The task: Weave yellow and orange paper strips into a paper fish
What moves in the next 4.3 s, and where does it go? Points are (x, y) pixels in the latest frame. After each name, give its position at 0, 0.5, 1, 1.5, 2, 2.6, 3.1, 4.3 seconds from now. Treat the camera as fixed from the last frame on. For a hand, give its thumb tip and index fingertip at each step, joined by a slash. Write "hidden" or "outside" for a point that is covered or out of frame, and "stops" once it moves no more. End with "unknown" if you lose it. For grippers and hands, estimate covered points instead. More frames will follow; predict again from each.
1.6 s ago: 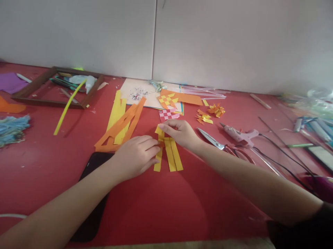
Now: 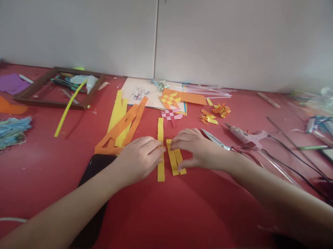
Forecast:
yellow paper strip: (172, 157) (171, 154) (171, 158) (171, 156) (169, 149) stops
left hand: (162, 157)/(165, 151) (165, 166)/(164, 161) (166, 167)/(164, 163) (169, 182)/(170, 163) (169, 186)/(171, 159) (170, 189)/(171, 160) (170, 189)/(171, 159) (175, 194)/(179, 164)
right hand: (176, 168)/(171, 151) (173, 160)/(171, 156) (170, 166)/(170, 156) (172, 149)/(171, 152) (167, 124)/(169, 127) (172, 139)/(166, 139) (176, 144)/(172, 140) (181, 155)/(177, 159)

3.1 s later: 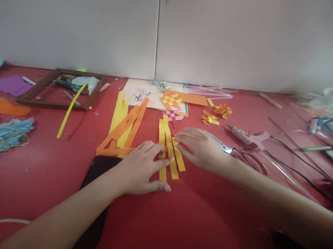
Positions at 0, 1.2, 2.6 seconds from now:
yellow paper strip: (178, 155) (183, 160) (181, 160)
left hand: (172, 191)/(172, 160) (177, 196)/(180, 166) (178, 196)/(182, 166)
right hand: (178, 145)/(173, 141) (183, 157)/(179, 160) (188, 159)/(184, 161)

